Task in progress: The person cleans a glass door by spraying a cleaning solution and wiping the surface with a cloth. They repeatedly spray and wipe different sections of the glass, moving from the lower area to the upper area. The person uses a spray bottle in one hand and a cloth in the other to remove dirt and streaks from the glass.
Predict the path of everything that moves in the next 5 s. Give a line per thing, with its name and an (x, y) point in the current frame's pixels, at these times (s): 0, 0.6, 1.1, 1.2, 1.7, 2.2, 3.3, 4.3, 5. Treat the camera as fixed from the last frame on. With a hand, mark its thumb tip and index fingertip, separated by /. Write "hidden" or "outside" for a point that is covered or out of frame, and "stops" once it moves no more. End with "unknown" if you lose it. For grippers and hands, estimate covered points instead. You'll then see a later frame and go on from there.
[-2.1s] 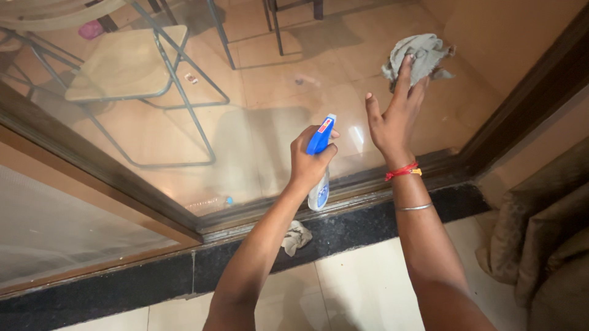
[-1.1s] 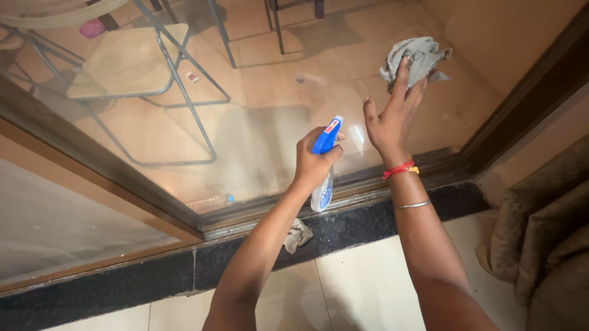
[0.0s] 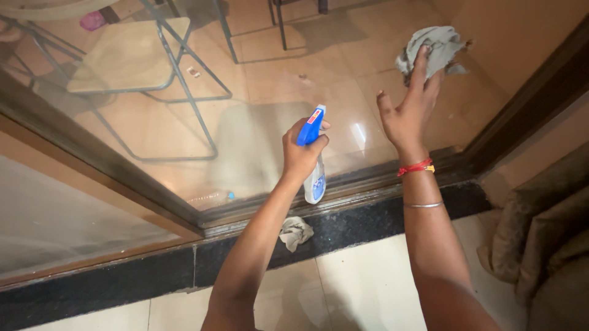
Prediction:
spray bottle with blue trigger head: (314, 156) (309, 150) (309, 149) (307, 147) (296, 145) (292, 150) (296, 151) (304, 153) (303, 152)
grey wiping cloth: (432, 52) (425, 54) (425, 53) (437, 60) (349, 86) (378, 86) (393, 82) (388, 85) (407, 92)
left hand: (324, 137)/(324, 125) (317, 135)/(318, 122) (316, 131)/(317, 119) (315, 130)/(314, 118) (304, 126)/(302, 114) (299, 130)/(299, 118) (304, 133)/(304, 120) (314, 135)/(314, 123) (313, 135)/(314, 124)
right hand: (381, 95)/(426, 49) (380, 100)/(420, 51) (388, 96)/(421, 49) (397, 96)/(437, 50) (330, 122)/(326, 100) (380, 96)/(386, 79) (372, 105)/(393, 65) (369, 109)/(383, 69) (388, 110)/(405, 80)

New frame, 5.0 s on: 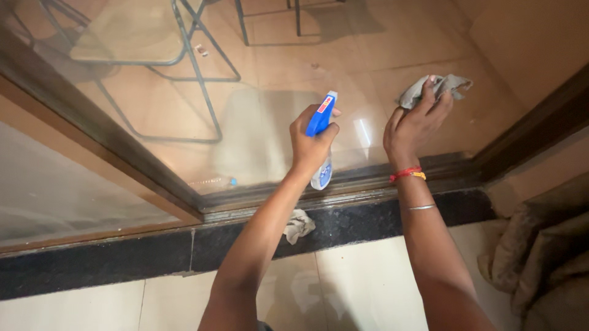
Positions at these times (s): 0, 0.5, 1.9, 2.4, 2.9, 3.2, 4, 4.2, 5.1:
spray bottle with blue trigger head: (321, 142) (325, 142) (326, 144) (328, 144) (332, 146) (333, 147) (331, 146) (329, 146) (314, 145)
grey wiping cloth: (432, 90) (432, 89) (426, 91) (422, 92) (419, 94) (417, 95) (439, 67) (424, 67) (429, 71)
left hand: (333, 125)/(335, 113) (337, 126)/(340, 113) (338, 127)/(341, 117) (339, 127)/(342, 116) (346, 128)/(349, 118) (348, 129)/(350, 119) (343, 129)/(347, 119) (341, 127)/(343, 116) (324, 126)/(326, 113)
right hand: (409, 107)/(432, 77) (418, 108)/(431, 80) (406, 96)/(428, 83) (402, 103)/(425, 82) (400, 105)/(421, 86) (400, 105)/(420, 86) (389, 87)/(441, 58) (373, 92)/(419, 54) (386, 90)/(433, 55)

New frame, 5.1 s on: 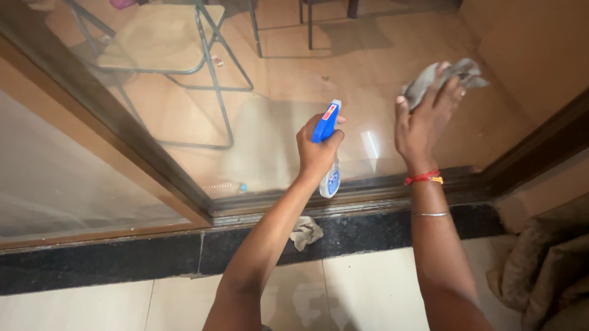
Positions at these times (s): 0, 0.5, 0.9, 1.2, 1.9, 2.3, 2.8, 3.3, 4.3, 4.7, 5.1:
spray bottle with blue trigger head: (328, 150) (321, 147) (320, 148) (321, 148) (325, 152) (328, 154) (336, 161) (318, 152) (312, 146) (316, 148) (320, 147)
grey wiping cloth: (441, 81) (435, 85) (438, 84) (437, 84) (434, 84) (433, 83) (434, 85) (421, 83) (388, 93) (384, 96) (415, 99)
left hand: (337, 132)/(340, 120) (330, 131)/(332, 118) (330, 131)/(332, 120) (331, 132)/(333, 120) (334, 135)/(338, 123) (340, 137)/(343, 126) (350, 144)/(353, 133) (327, 133)/(329, 122) (319, 124)/(320, 111) (325, 126)/(328, 114) (329, 127)/(332, 115)
right hand: (399, 98)/(446, 66) (392, 97)/(441, 70) (398, 93)/(446, 68) (395, 93)/(445, 68) (391, 95)/(441, 69) (388, 97)/(440, 69) (390, 97)/(440, 69) (383, 103)/(418, 70) (363, 116)/(373, 83) (364, 121)/(361, 89) (399, 114)/(408, 89)

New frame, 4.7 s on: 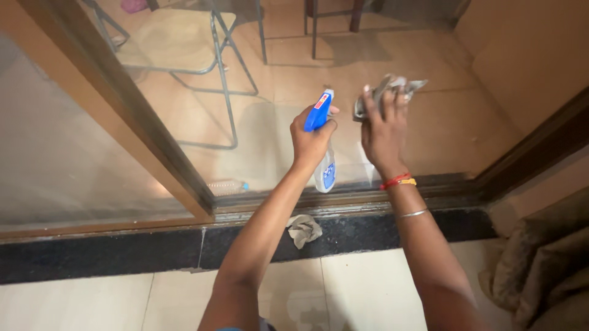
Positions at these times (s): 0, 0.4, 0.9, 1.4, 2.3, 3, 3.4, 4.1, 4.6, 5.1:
spray bottle with blue trigger head: (322, 142) (325, 141) (329, 141) (320, 139) (257, 138) (234, 149) (230, 151) (188, 139) (184, 128) (256, 118)
grey wiping cloth: (387, 96) (416, 99) (409, 106) (395, 86) (413, 93) (373, 86) (319, 103) (263, 115) (298, 115) (379, 73)
left hand: (331, 122)/(334, 110) (335, 122)/(338, 111) (338, 123)/(341, 112) (329, 121)/(331, 110) (258, 112)/(255, 99) (236, 124)/(230, 109) (230, 127)/(224, 114) (195, 126)/(179, 115) (192, 115)/(182, 103) (265, 107)/(258, 96)
right hand: (367, 119)/(366, 88) (401, 113)/(410, 90) (414, 105)/(418, 92) (357, 117)/(377, 79) (382, 104)/(408, 71) (328, 101)/(353, 65) (281, 129)/(285, 97) (238, 139)/(229, 113) (277, 138)/(265, 115) (350, 97)/(358, 62)

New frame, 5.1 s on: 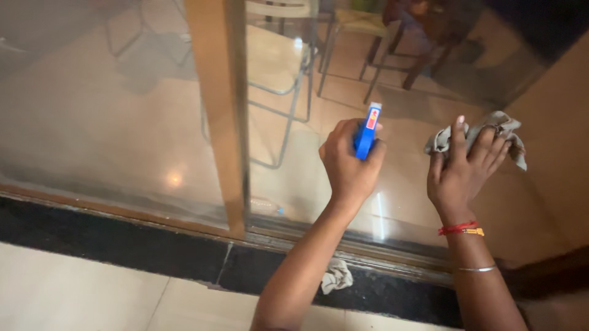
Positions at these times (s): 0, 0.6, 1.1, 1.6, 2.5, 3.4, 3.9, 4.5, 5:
spray bottle with blue trigger head: (364, 147) (387, 177) (398, 188) (428, 189) (524, 195) (538, 191) (542, 189) (560, 197) (566, 215)
grey wiping cloth: (477, 138) (511, 139) (552, 140) (564, 161) outside outside outside outside outside
left hand: (378, 139)/(374, 128) (418, 152)/(408, 149) (419, 169)/(413, 166) (453, 174)/(451, 165) (554, 183)/(551, 176) (576, 178)/(570, 173) (572, 177)/(566, 172) outside/(585, 184) outside
right hand: (436, 151)/(457, 122) (467, 157)/(486, 124) (500, 152)/(555, 118) (521, 170)/(554, 141) outside outside outside outside outside

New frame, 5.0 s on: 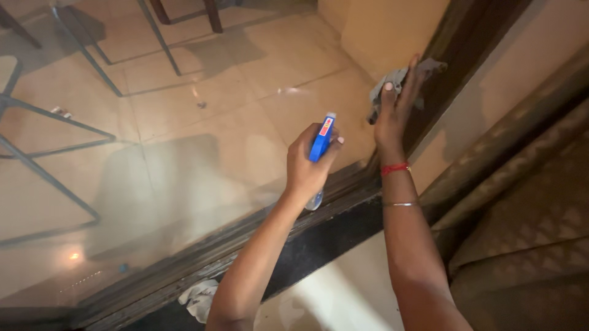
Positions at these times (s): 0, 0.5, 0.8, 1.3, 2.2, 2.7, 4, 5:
spray bottle with blue trigger head: (318, 161) (333, 158) (334, 164) (320, 158) (292, 155) (299, 156) (284, 164) (286, 164)
grey wiping cloth: (401, 87) (408, 80) (407, 89) (403, 86) (406, 84) (396, 59) (387, 57) (387, 73)
left hand: (340, 138)/(334, 133) (350, 136)/(347, 133) (347, 135)/(345, 138) (334, 131)/(328, 137) (303, 127)/(300, 129) (308, 129)/(307, 131) (298, 132)/(297, 129) (297, 134)/(298, 130)
right hand: (388, 83)/(415, 56) (390, 83)/(416, 56) (394, 87)/(418, 63) (386, 86)/(412, 64) (391, 79)/(417, 60) (357, 75)/(385, 42) (354, 76)/(372, 43) (361, 71)/(412, 54)

